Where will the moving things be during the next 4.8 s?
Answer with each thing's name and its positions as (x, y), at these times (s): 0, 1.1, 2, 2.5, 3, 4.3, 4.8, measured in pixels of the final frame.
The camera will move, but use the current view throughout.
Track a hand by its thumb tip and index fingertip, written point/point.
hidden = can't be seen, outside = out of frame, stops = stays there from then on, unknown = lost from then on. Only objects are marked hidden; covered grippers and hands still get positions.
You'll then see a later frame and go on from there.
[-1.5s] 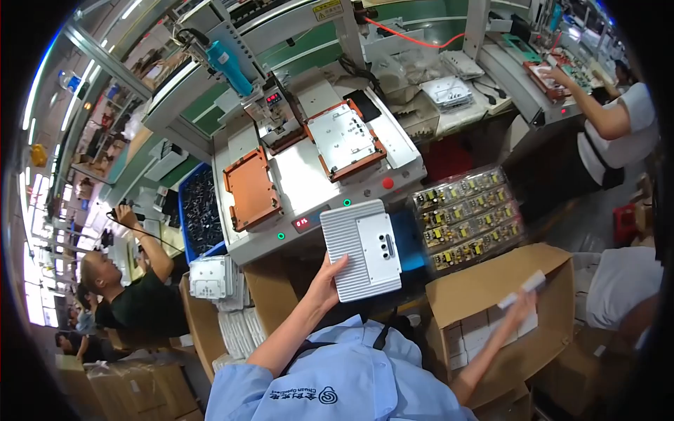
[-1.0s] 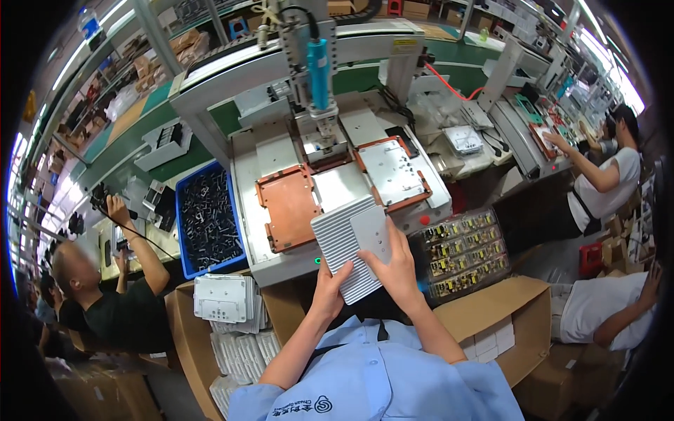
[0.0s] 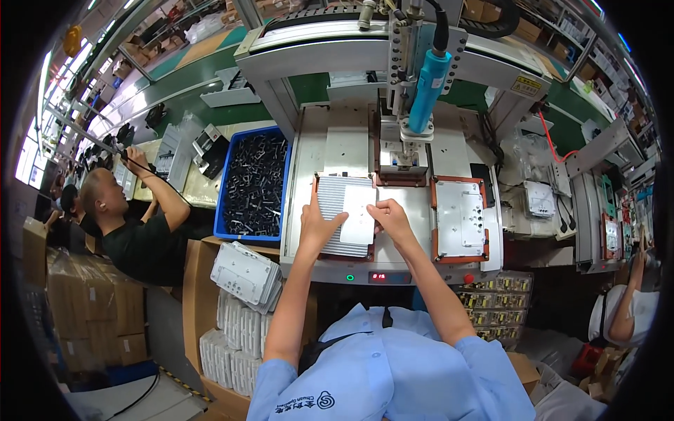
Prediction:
left hand: (345, 218)/(315, 182) (315, 237)/(333, 226) (362, 227)/(354, 203) (350, 229)/(345, 208) (350, 227)/(349, 207) (321, 215)/(324, 195) (340, 228)/(343, 207)
right hand: (369, 206)/(373, 208) (381, 233)/(376, 230) (389, 227)/(378, 224) (386, 220)/(381, 210) (370, 218)/(377, 222) (376, 214)/(378, 214) (368, 217)/(376, 221)

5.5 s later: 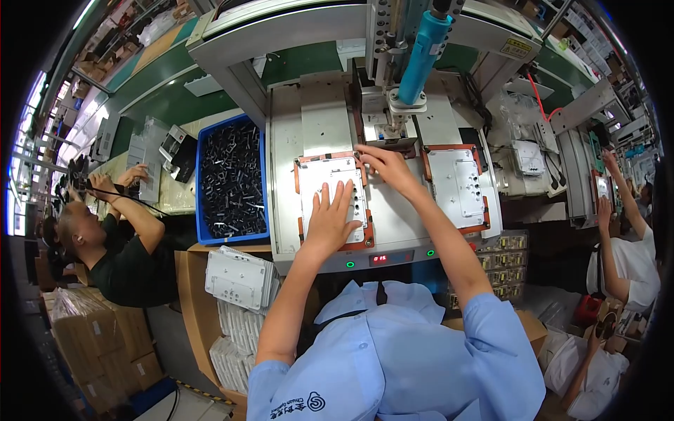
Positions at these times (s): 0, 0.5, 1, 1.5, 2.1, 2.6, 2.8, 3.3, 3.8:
left hand: (359, 223)/(351, 186) (355, 222)/(346, 186) (357, 223)/(349, 187) (347, 230)/(341, 188) (337, 235)/(333, 207) (330, 240)/(326, 217) (295, 246)/(285, 229) (250, 265)/(234, 257) (221, 278)/(215, 276)
right hand: (364, 158)/(358, 148) (354, 157)/(354, 150) (366, 244)/(372, 237) (358, 244)/(360, 237) (365, 244)/(365, 237) (368, 245)/(372, 237) (361, 267)/(369, 268) (359, 266)/(369, 268) (477, 186)/(485, 185)

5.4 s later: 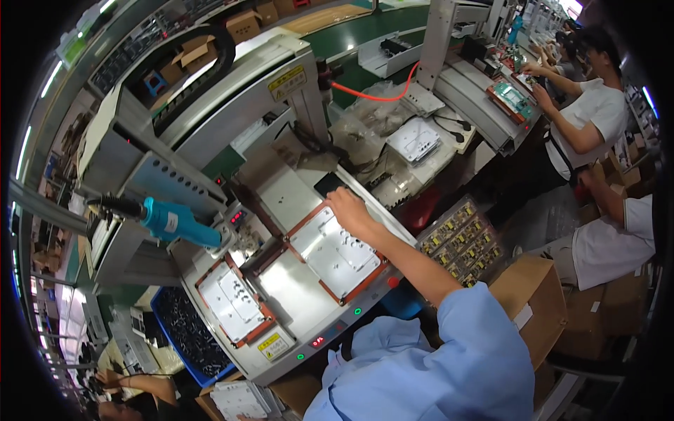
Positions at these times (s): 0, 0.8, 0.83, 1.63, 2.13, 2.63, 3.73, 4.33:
white finned metal housing: (335, 253) (366, 206) (377, 191) (418, 137) stops
white finned metal housing: (238, 402) (245, 344) (253, 339) (280, 326) (317, 373) (389, 371) (335, 400) (365, 377)
left hand: (224, 397)/(227, 396) (234, 362)/(224, 348) (241, 358)/(231, 343) (269, 342)/(267, 329) (299, 356)/(300, 344) (330, 356)/(331, 346) (306, 411)/(306, 397) (337, 349)/(340, 331)
right hand: (326, 203)/(330, 196) (381, 207)/(388, 197) (397, 191)/(402, 185) (448, 160)/(453, 156) (536, 294)/(543, 290) (516, 321)/(520, 317) (372, 186)/(371, 185) (390, 331)/(387, 322)

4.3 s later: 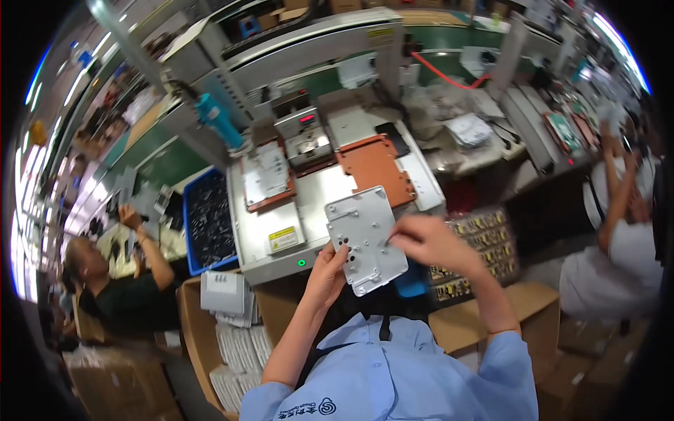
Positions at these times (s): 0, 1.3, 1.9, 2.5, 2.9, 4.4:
white finned metal housing: (366, 240) (335, 277) (365, 274) (393, 271) (426, 284) (407, 301)
left hand: (343, 247)/(352, 237) (399, 257)/(418, 248) (352, 251)/(370, 247) (376, 277)/(373, 255) (414, 290)/(414, 268) (405, 296)/(398, 284)
right hand: (399, 237)/(399, 232) (367, 267)/(374, 265) (394, 270)/(393, 263) (417, 279)/(420, 262) (448, 295)/(452, 280) (443, 321)/(445, 323)

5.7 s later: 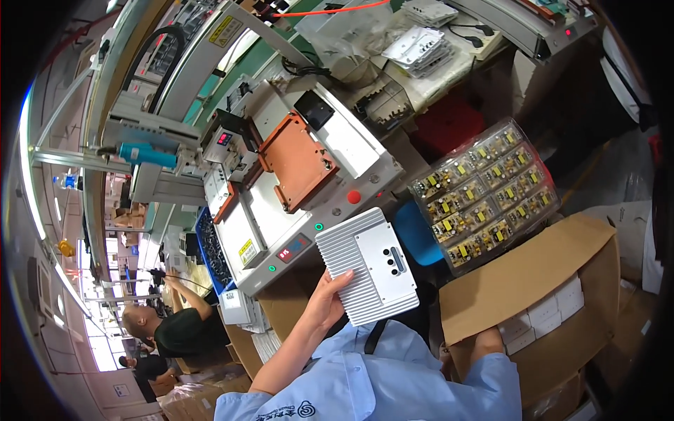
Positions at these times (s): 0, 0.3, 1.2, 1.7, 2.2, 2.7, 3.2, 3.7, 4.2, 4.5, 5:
white finned metal housing: (368, 266) (368, 266) (354, 266) (283, 272) (231, 279) (198, 270) (258, 167) (283, 158) stops
small white box: hidden hidden (528, 320) (335, 251) (283, 259) hidden hidden hidden hidden hidden hidden
left hand: (351, 272)/(352, 257) (353, 271)/(356, 258) (341, 270)/(346, 256) (297, 268)/(306, 252) (256, 273)/(266, 255) (250, 276)/(233, 271) (294, 193)/(297, 174) (325, 180)/(310, 157) (340, 182)/(315, 161) (336, 180)/(311, 157) (342, 173)/(318, 153)
right hand: (470, 260)/(474, 258) (475, 260)/(479, 261) (553, 310)/(555, 313) (332, 231)/(335, 197) (268, 242)/(277, 221) (264, 239)/(260, 225) (318, 145)/(323, 128) (336, 148)/(335, 137) (310, 117)/(307, 114) (309, 118)/(308, 114) (362, 167)/(361, 156)

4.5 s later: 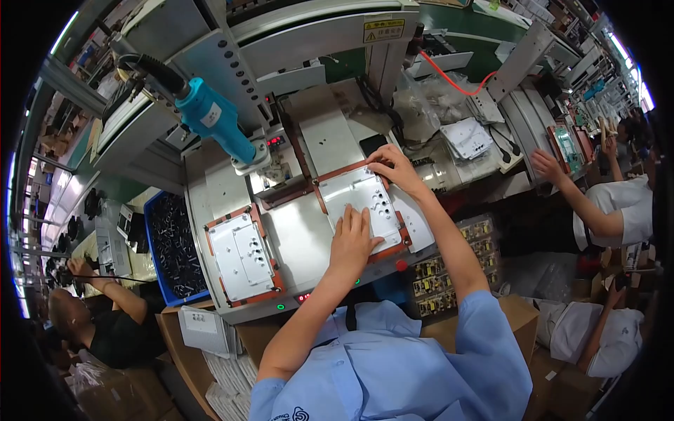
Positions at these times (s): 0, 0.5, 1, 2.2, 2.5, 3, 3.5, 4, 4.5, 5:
white finned metal housing: (241, 258) (241, 258) (241, 258) (241, 258) (241, 258) (241, 258) (242, 255) (382, 216) (486, 132) (456, 135)
left hand: (379, 241)/(365, 211) (386, 237)/(370, 208) (264, 272)/(257, 258) (244, 301)/(238, 290) (220, 283)/(220, 272) (219, 265)/(225, 257) (228, 265)/(224, 259) (193, 290)/(185, 279) (213, 333)/(202, 340) (212, 339)/(209, 343)
right hand: (372, 168)/(371, 161) (410, 240)/(413, 231) (379, 252)/(378, 241) (259, 201)/(272, 196) (294, 251)/(298, 244) (364, 275)/(368, 279) (263, 254)/(274, 248) (418, 236)/(422, 223) (482, 155)/(485, 148) (469, 130)/(474, 128)

